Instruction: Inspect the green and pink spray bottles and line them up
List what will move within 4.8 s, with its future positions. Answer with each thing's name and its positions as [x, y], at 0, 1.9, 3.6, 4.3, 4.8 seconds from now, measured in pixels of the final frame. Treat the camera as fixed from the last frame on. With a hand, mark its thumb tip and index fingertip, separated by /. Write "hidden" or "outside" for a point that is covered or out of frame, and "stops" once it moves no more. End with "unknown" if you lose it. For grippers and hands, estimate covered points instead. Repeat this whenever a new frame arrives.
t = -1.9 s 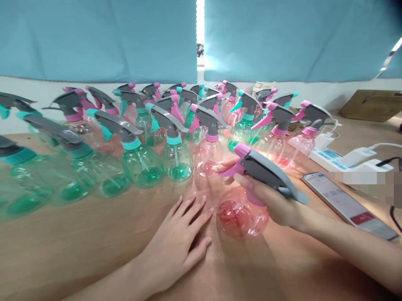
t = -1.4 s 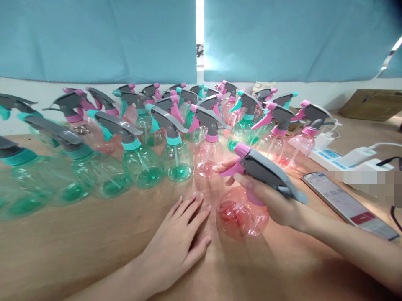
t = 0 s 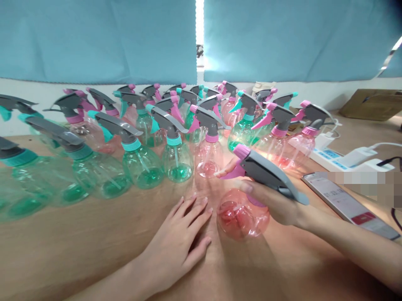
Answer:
right hand: [238, 182]/[243, 190] [227, 195]/[221, 191] [240, 197]/[268, 207] [236, 198]/[254, 207] [235, 199]/[254, 208]

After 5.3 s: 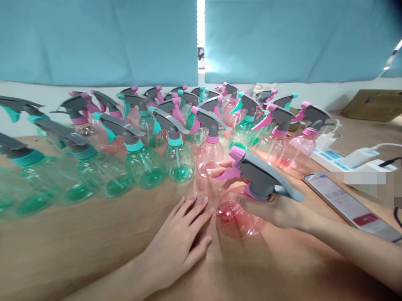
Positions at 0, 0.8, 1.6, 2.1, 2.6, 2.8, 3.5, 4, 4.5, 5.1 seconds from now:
pink spray bottle with grey trigger head: [246, 198] [248, 198] [246, 200] [246, 198] [246, 192] [250, 178] [242, 149] [238, 146] stops
left hand: [208, 236]/[214, 212] [208, 236]/[214, 211] [209, 236]/[214, 211] [209, 235]/[213, 210] [209, 235]/[213, 211] [209, 234]/[212, 209] [232, 223]/[233, 201] [248, 218]/[249, 197] [249, 215]/[250, 196] [249, 209]/[253, 195]
right hand: [235, 198]/[244, 207] [241, 196]/[265, 199] [230, 195]/[223, 178] [237, 209]/[232, 170] [247, 198]/[246, 178] [249, 180]/[252, 168] [240, 142]/[245, 141] [236, 136]/[240, 136] [262, 153]/[260, 138] [272, 145]/[279, 135]

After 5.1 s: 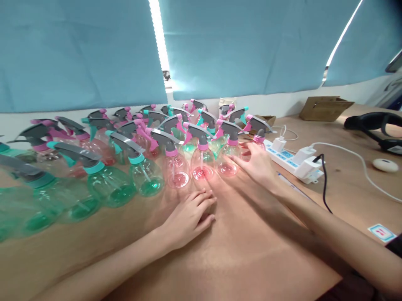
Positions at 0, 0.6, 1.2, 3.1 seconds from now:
left hand: [213, 217]/[218, 203] [215, 209]/[220, 202] [215, 209]/[221, 202] [188, 285]/[188, 228]
right hand: [229, 156]/[237, 145] [220, 155]/[230, 146] [222, 158]/[232, 149] unknown

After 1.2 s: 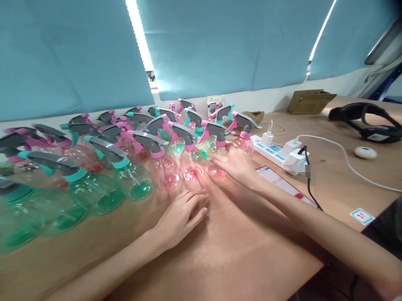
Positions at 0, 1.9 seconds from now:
left hand: [205, 208]/[211, 201] [178, 287]/[178, 230]

